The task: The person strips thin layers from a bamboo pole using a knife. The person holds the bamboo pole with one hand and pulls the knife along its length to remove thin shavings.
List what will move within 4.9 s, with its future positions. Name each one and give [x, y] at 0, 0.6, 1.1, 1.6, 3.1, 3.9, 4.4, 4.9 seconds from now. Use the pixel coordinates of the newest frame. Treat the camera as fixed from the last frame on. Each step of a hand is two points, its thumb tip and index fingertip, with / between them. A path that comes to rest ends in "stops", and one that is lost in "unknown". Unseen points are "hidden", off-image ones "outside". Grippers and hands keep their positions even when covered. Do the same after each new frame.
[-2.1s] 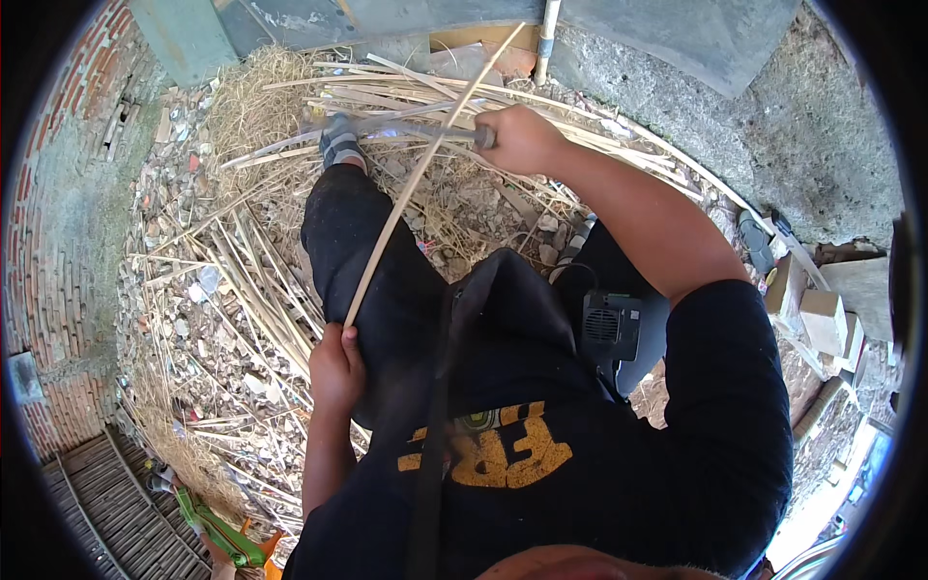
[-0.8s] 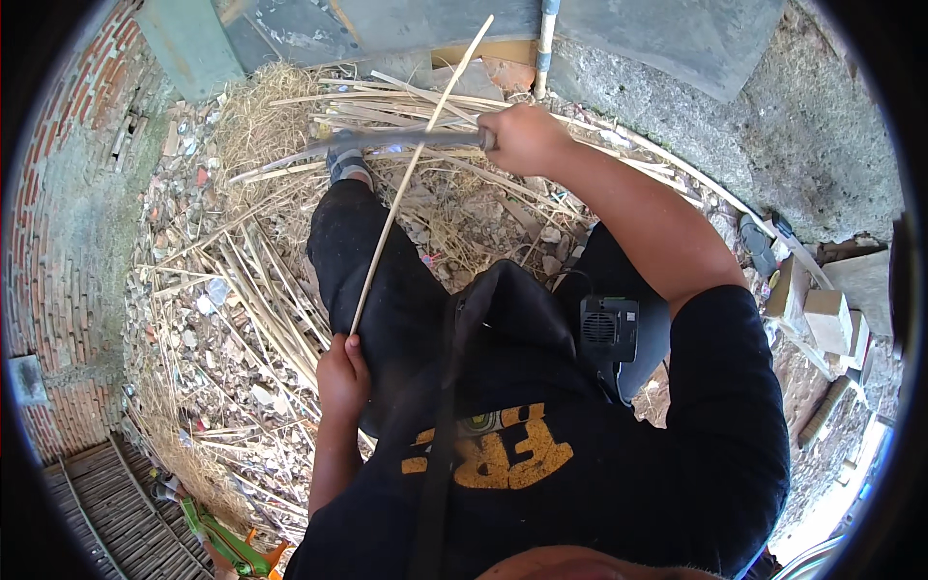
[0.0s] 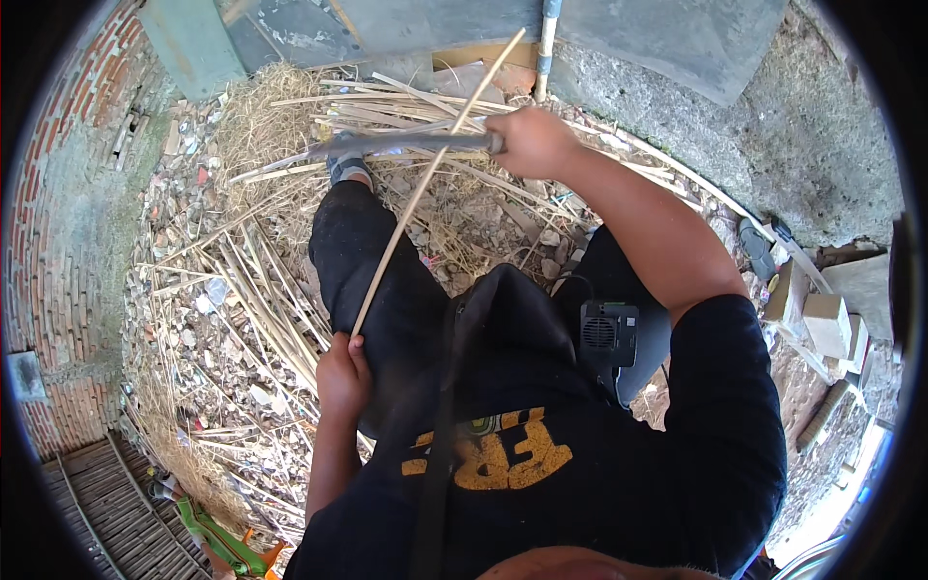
long thin bamboo strip: [423, 183] [423, 182] [430, 183] [418, 175] [397, 111] [434, 156] [430, 161] [431, 163]
long knife with wooden handle: [412, 142] [488, 90] [508, 84] [438, 112] [444, 23] [406, 47] [451, 59] [385, 164]
left hand: [358, 335]/[352, 349] [355, 334]/[352, 346] [352, 335]/[349, 349] [351, 335]/[348, 350] [356, 313]/[360, 323] [358, 353]/[325, 332] [354, 370]/[350, 377] [348, 347]/[349, 362]
right hand: [505, 151]/[501, 147] [519, 115]/[515, 109] [530, 105]/[526, 102] [513, 129]/[505, 121] [474, 122]/[478, 112] [459, 147]/[451, 135] [480, 106]/[481, 77] [481, 165]/[478, 145]

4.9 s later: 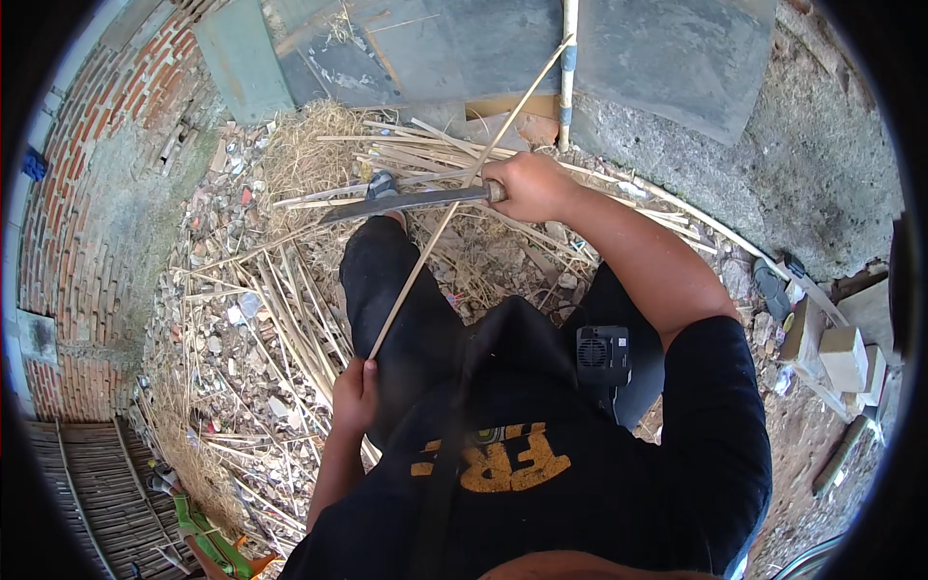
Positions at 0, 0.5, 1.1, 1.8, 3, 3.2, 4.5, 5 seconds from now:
long thin bamboo strip: [457, 203] [449, 205] [439, 205] [452, 206] [461, 203] [459, 205] [441, 199] [434, 228]
long knife with wooden handle: [416, 200] [461, 167] [427, 199] [492, 154] [503, 137] [433, 192] [445, 159] [446, 159]
left hand: [369, 360]/[368, 376] [373, 359]/[371, 375] [374, 353]/[372, 369] [379, 351]/[375, 363] [377, 352]/[372, 368] [374, 356]/[370, 372] [371, 355]/[370, 371] [354, 398]/[358, 418]
right hand: [499, 205]/[497, 187] [514, 191]/[516, 181] [507, 206]/[502, 198] [534, 178]/[532, 172] [533, 164]/[531, 158] [514, 196]/[510, 186] [527, 173]/[521, 164] [525, 170]/[520, 158]

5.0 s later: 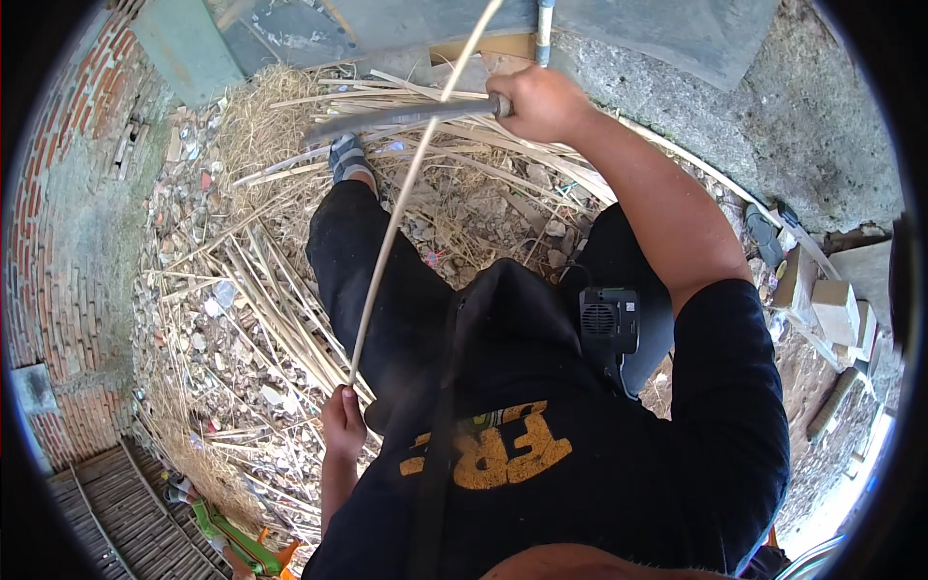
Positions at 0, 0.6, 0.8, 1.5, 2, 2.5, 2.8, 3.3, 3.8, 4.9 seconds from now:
long thin bamboo strip: [406, 188] [415, 181] [425, 186] [371, 156] [389, 177] [393, 170] [411, 171] [412, 174] [416, 162] [420, 151]
long knife with wooden handle: [413, 112] [404, 118] [396, 117] [402, 116] [402, 133] [407, 153] [423, 151] [419, 160] [414, 179] [408, 189]
left hand: [346, 387]/[353, 405] [360, 384]/[358, 374] [364, 381]/[337, 364] [362, 377]/[359, 381] [358, 376]/[343, 370] [355, 353]/[347, 356] [363, 339]/[356, 346] [362, 334]/[359, 349] [365, 334]/[364, 347] [365, 322]/[364, 341]
right hand: [506, 116]/[499, 103] [503, 115]/[497, 99] [501, 114]/[493, 98] [508, 113]/[498, 95] [505, 124]/[498, 108] [516, 131]/[507, 117] [528, 129]/[512, 114] [516, 134]/[506, 121] [509, 149]/[496, 136] [501, 166]/[493, 151]

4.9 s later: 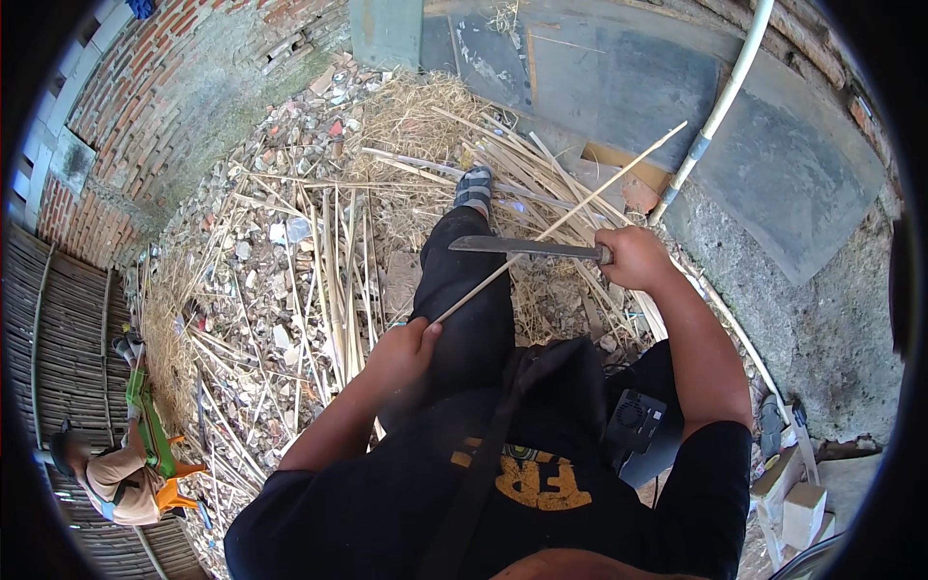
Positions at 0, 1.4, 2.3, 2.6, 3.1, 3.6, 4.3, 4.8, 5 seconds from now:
long thin bamboo strip: [557, 223] [536, 228] [542, 230] [534, 223] [532, 222] [528, 230] [530, 228] [537, 240] [536, 234]
long knife with wooden handle: [529, 246] [504, 228] [514, 237] [547, 200] [533, 206] [515, 236] [546, 205] [513, 238] [609, 194]
right hand: [607, 268]/[607, 254] [575, 265]/[573, 254] [593, 262]/[591, 252] [598, 247]/[598, 238] [599, 253]/[596, 245] [594, 257]/[591, 248] [598, 248]/[594, 237] [590, 257]/[591, 246] [621, 225]/[625, 217]

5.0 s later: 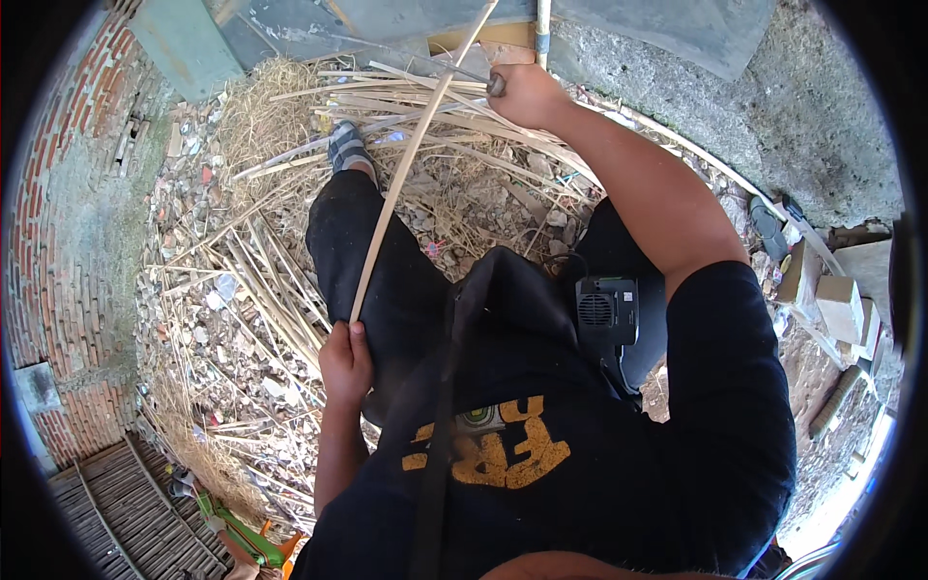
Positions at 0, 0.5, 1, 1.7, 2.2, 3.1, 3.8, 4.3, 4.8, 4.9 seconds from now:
long thin bamboo strip: [407, 159] [395, 175] [390, 173] [392, 179] [401, 181] [398, 185] [408, 185] [416, 179] [398, 177] [400, 183]
long knife with wooden handle: [464, 74] [374, 127] [375, 158] [383, 154] [381, 192] [386, 151] [390, 170] [445, 95] [393, 115] [386, 141]
left hand: [356, 320]/[354, 342] [348, 341]/[343, 341] [343, 342]/[346, 341] [347, 337]/[348, 339] [351, 336]/[355, 356] [353, 319]/[357, 335] stops
right hand: [495, 98]/[496, 87] [461, 142]/[466, 120] [471, 155]/[468, 138] [473, 156]/[471, 144] [474, 173]/[470, 158] [467, 158]/[463, 146] [478, 154]/[473, 141] [494, 117]/[491, 110] [479, 136]/[478, 126] [482, 145]/[477, 133]

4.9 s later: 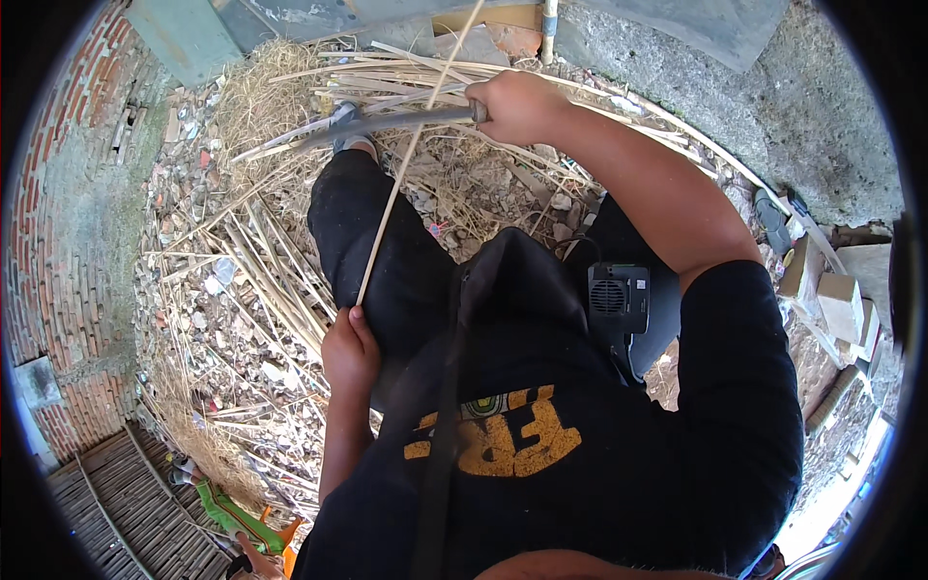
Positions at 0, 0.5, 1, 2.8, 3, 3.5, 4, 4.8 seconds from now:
long thin bamboo strip: [405, 164] [407, 173] [418, 170] [423, 149] [423, 167] [427, 149] [437, 138] [438, 123]
long knife with wooden handle: [390, 120] [392, 152] [447, 87] [467, 63] [409, 134] [425, 74] [424, 88] [412, 128]
right hand: [489, 126]/[485, 114] [496, 129]/[488, 120] [510, 105]/[504, 97] [513, 90]/[505, 83] [500, 121]/[498, 108] [522, 86]/[516, 68] [527, 81]/[527, 63] [523, 111]/[518, 97]

